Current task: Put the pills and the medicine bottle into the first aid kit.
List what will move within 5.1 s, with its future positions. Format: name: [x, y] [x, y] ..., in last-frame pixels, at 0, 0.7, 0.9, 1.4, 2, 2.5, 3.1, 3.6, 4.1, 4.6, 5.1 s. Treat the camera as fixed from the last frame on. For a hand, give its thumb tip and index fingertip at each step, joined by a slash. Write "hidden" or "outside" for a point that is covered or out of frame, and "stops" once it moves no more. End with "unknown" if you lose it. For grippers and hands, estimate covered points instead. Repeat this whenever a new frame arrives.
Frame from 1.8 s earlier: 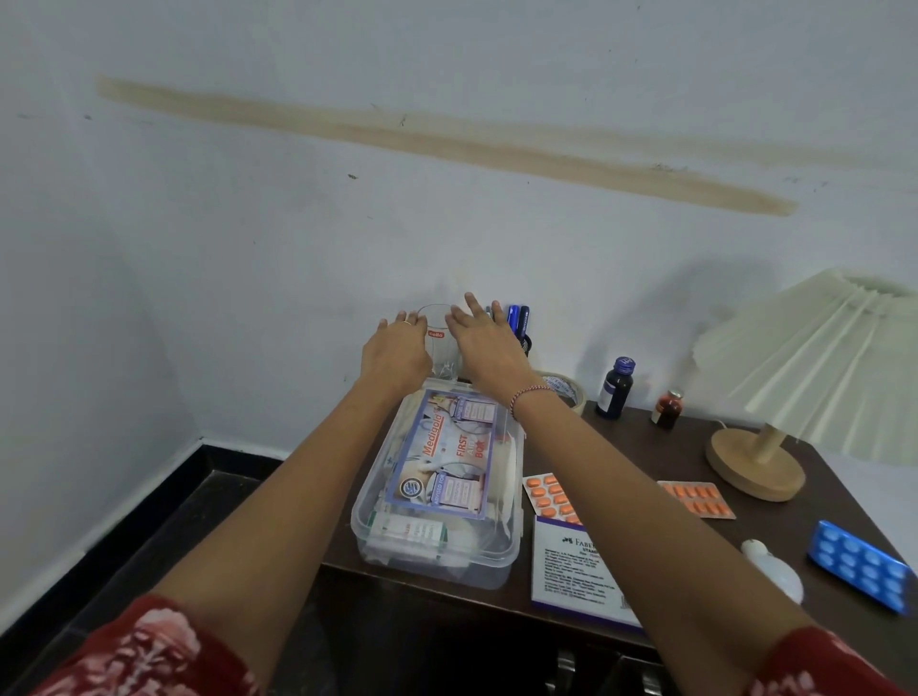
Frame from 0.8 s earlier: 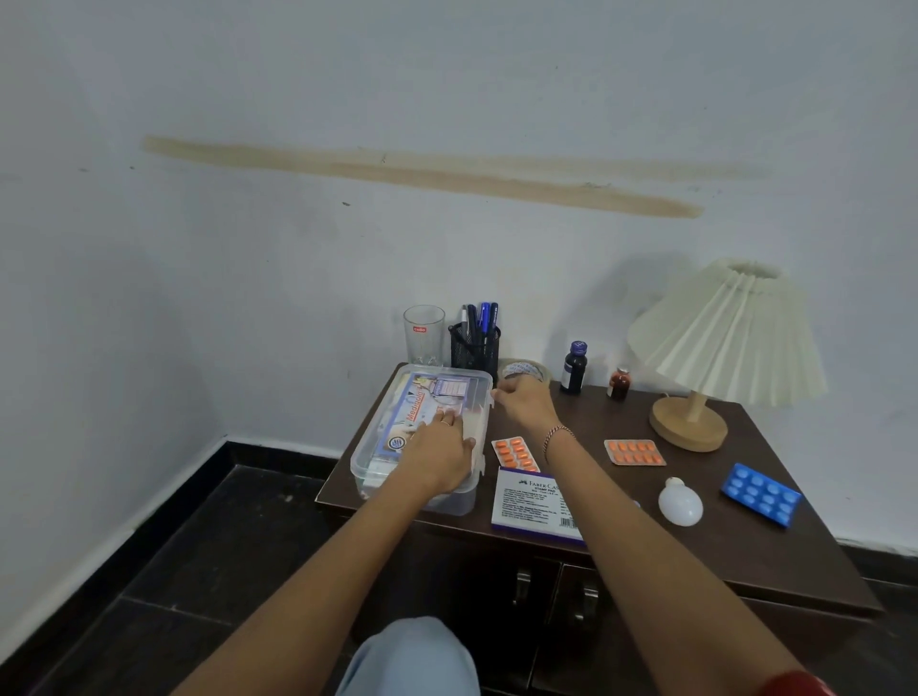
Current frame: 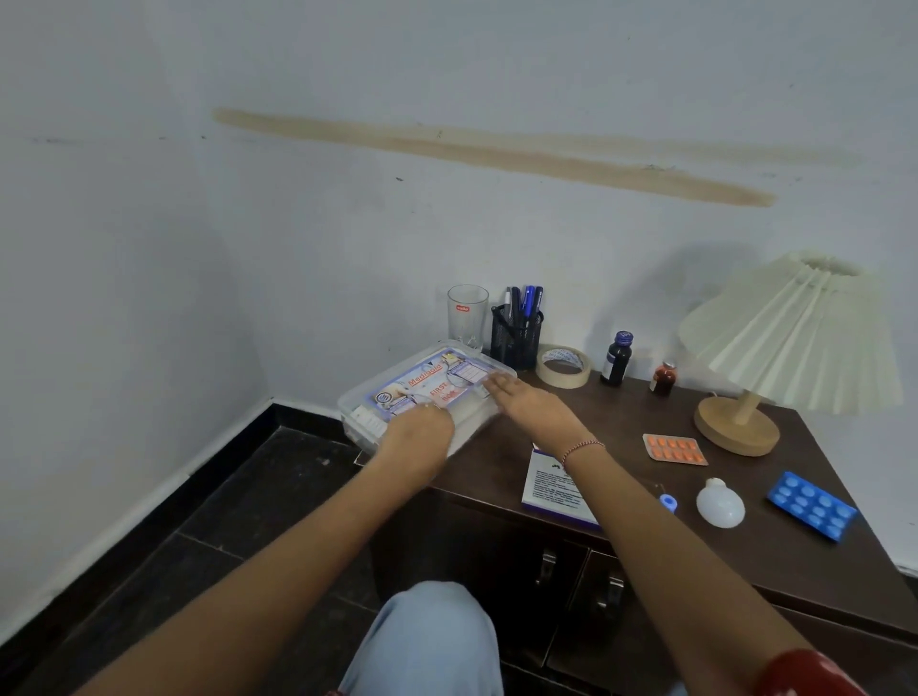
clear plastic first aid box: [425, 397] [429, 399] [433, 399] [449, 400] [456, 431] [455, 432] [456, 434] [460, 435] [461, 434] [460, 427] [462, 422]
left hand: [443, 435]/[437, 411] [436, 437]/[458, 395] [434, 436]/[461, 396] [439, 447]/[464, 405] [390, 321]/[411, 301] [355, 313]/[379, 289] [367, 349]/[383, 301] [404, 387]/[392, 394] [402, 391]/[394, 389] [401, 394]/[395, 396] [414, 394]/[403, 387]
right hand: [519, 410]/[485, 368] [507, 407]/[492, 366] [509, 410]/[495, 370] [530, 425]/[507, 378] [478, 358]/[486, 318] [452, 381]/[427, 368] [446, 381]/[430, 373] [450, 383]/[431, 375] [444, 379]/[426, 369] [439, 381]/[417, 374] [485, 353]/[473, 347]

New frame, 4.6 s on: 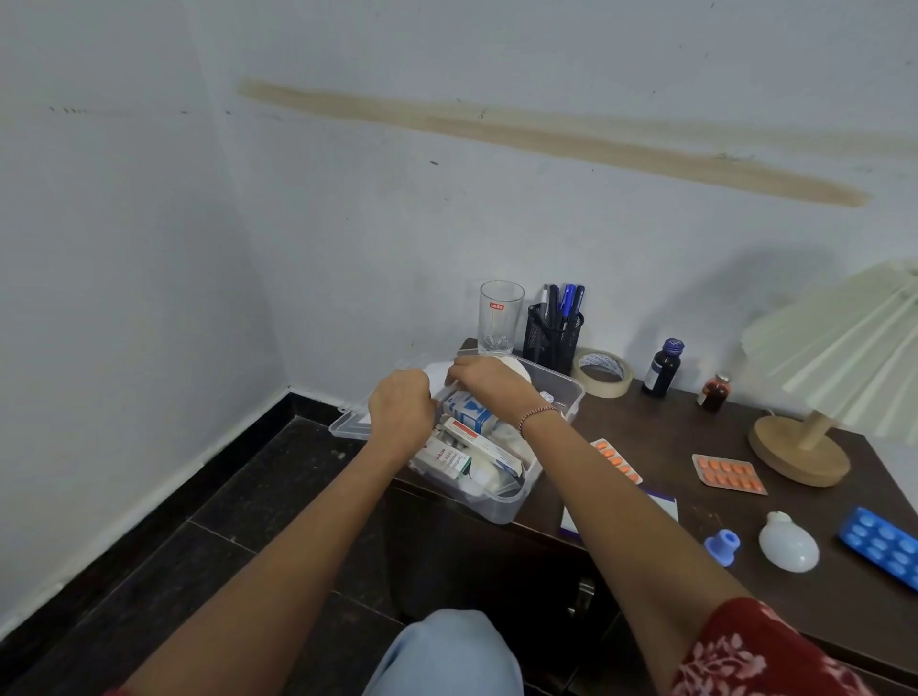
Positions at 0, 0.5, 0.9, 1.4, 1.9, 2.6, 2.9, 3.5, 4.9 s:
orange pill blister pack: [617, 461] [617, 461] [617, 461] [628, 472] [629, 461] [633, 451] [646, 432] [562, 392] [532, 422]
left hand: [430, 398]/[423, 400] [445, 399]/[433, 391] [582, 396]/[577, 390] [601, 440]/[598, 436] [604, 432]/[601, 423] [607, 422]/[597, 417] [617, 404]/[620, 405] [529, 367]/[533, 375] [513, 371]/[512, 395]
right hand: [471, 385]/[448, 376] [526, 359]/[512, 352] [639, 417]/[627, 402] [643, 480]/[642, 451] [655, 448]/[650, 428] [659, 441]/[649, 430] [662, 421]/[666, 409] [588, 378]/[595, 372] [575, 380]/[551, 374]

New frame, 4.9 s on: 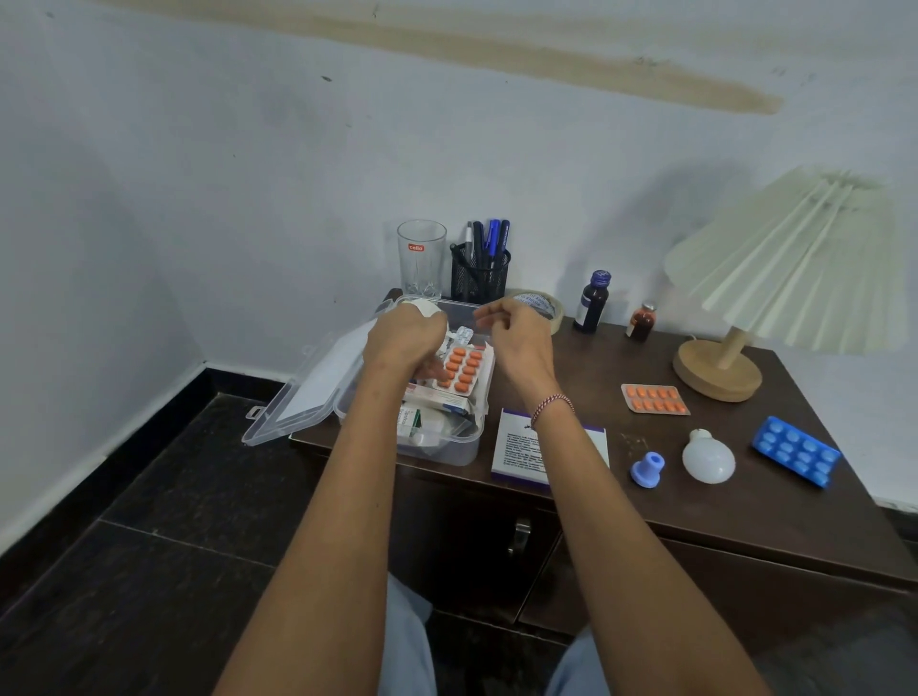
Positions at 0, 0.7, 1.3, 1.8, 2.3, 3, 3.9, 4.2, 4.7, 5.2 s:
blue pill blister pack: [796, 451] [796, 451] [796, 451] [823, 464] [830, 453] [771, 387] [549, 332] [474, 335] [462, 353] [458, 374]
left hand: [435, 314]/[437, 340] [686, 349]/[689, 368] [751, 404]/[737, 417] [804, 417]/[784, 432] [788, 425]/[782, 412] [721, 386]/[742, 387] [505, 316]/[514, 328] [429, 305]/[433, 319] [427, 319]/[425, 331] [439, 318]/[434, 332]
right hand: [503, 318]/[477, 314] [713, 333]/[681, 315] [871, 441]/[848, 440] [854, 479]/[844, 457] [833, 463]/[846, 446] [784, 397]/[788, 377] [581, 330]/[580, 314] [530, 333]/[518, 315] [508, 326]/[506, 331] [501, 332]/[493, 331]

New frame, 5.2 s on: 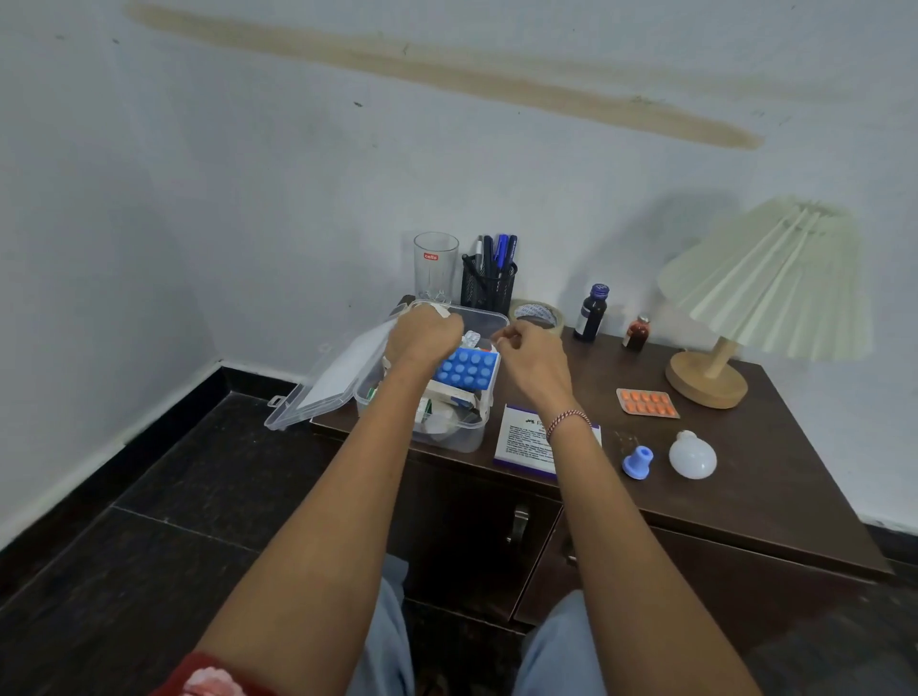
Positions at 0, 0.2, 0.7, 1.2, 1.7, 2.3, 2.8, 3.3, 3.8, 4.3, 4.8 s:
orange pill blister pack: [647, 403] [647, 403] [647, 403] [647, 403] [650, 403] [655, 404] [672, 397] [678, 401] [643, 359] [525, 337] [467, 348]
left hand: [450, 318]/[444, 332] [502, 319]/[505, 335] [623, 352]/[618, 373] [632, 338]/[603, 364] [638, 357]/[608, 369] [632, 370]/[619, 384] [649, 386]/[640, 383] [670, 393]/[661, 391] [622, 355]/[613, 354] [499, 343]/[495, 341] [449, 354]/[438, 351]
right hand: [506, 332]/[498, 333] [559, 327]/[546, 325] [690, 376]/[685, 380] [690, 393]/[688, 391] [691, 398]/[685, 392] [711, 399]/[702, 393] [713, 406]/[696, 397] [682, 401]/[693, 399] [665, 373]/[668, 370] [552, 328]/[557, 318] [502, 331]/[496, 320]

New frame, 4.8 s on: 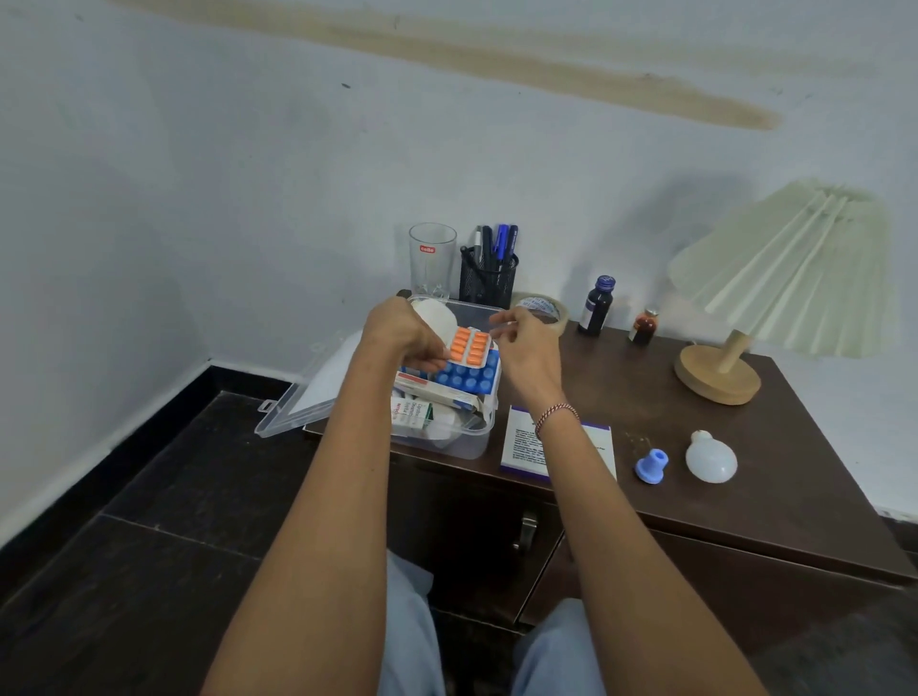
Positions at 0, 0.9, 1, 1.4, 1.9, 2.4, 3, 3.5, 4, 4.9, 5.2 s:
small amber medicine bottle: [644, 327] [644, 327] [644, 327] [650, 323] [634, 325] [600, 303] [486, 373] [471, 400] [466, 409] [466, 418] [466, 418]
left hand: [449, 354]/[437, 350] [604, 307]/[608, 320] [616, 314]/[622, 319] [636, 319]/[647, 322] [624, 313]/[634, 310] [582, 317]/[586, 295] [477, 385]/[478, 361] [467, 414]/[458, 376] [448, 385]/[443, 372] [437, 387]/[432, 378] [458, 341]/[447, 344]
right hand: [505, 328]/[498, 317] [632, 336]/[635, 322] [633, 334]/[636, 324] [648, 315]/[649, 318] [633, 324]/[640, 327] [595, 310]/[606, 305] [483, 379]/[494, 366] [469, 410]/[474, 377] [468, 387]/[461, 373] [460, 393]/[455, 379] [525, 331]/[506, 322]

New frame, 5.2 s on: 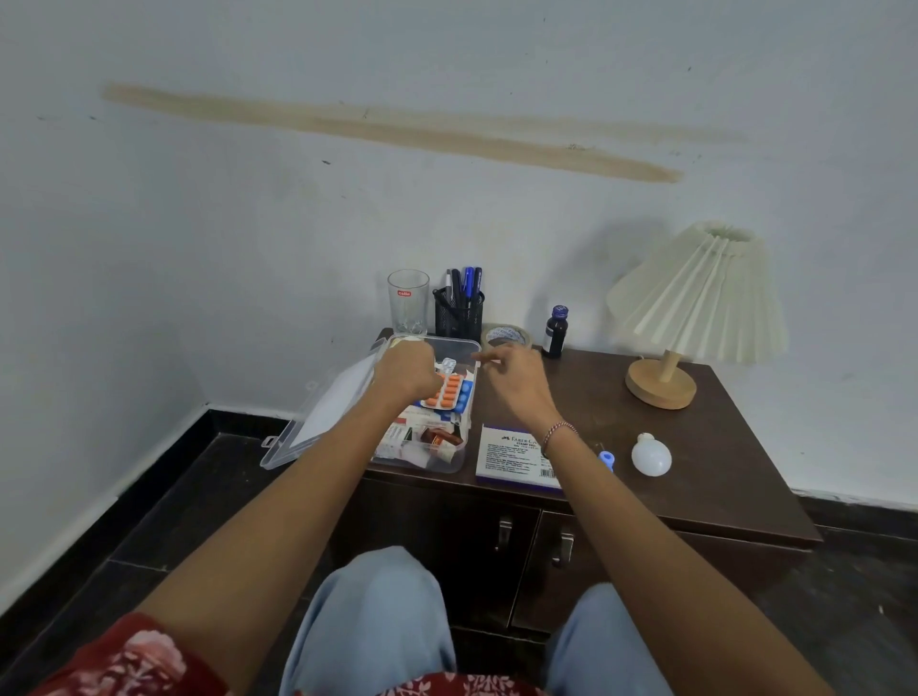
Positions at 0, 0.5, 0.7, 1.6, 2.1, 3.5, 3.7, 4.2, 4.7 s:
dark medicine bottle with blue cap: [554, 332] [554, 332] [554, 332] [547, 323] [494, 315] [444, 357] stops
left hand: [434, 372]/[425, 375] [506, 329]/[512, 340] [521, 334]/[534, 329] [550, 327]/[536, 316] [500, 315]/[486, 312] [381, 320]/[385, 321] [319, 354]/[321, 358] [279, 406]/[274, 408] [245, 401]/[243, 396]
right hand: [489, 360]/[474, 353] [556, 334]/[551, 323] [569, 330]/[575, 307] [544, 318]/[554, 294] [486, 307]/[500, 292] [440, 341]/[443, 327] [391, 325]/[389, 311] [315, 377]/[291, 378] [301, 357]/[296, 359]

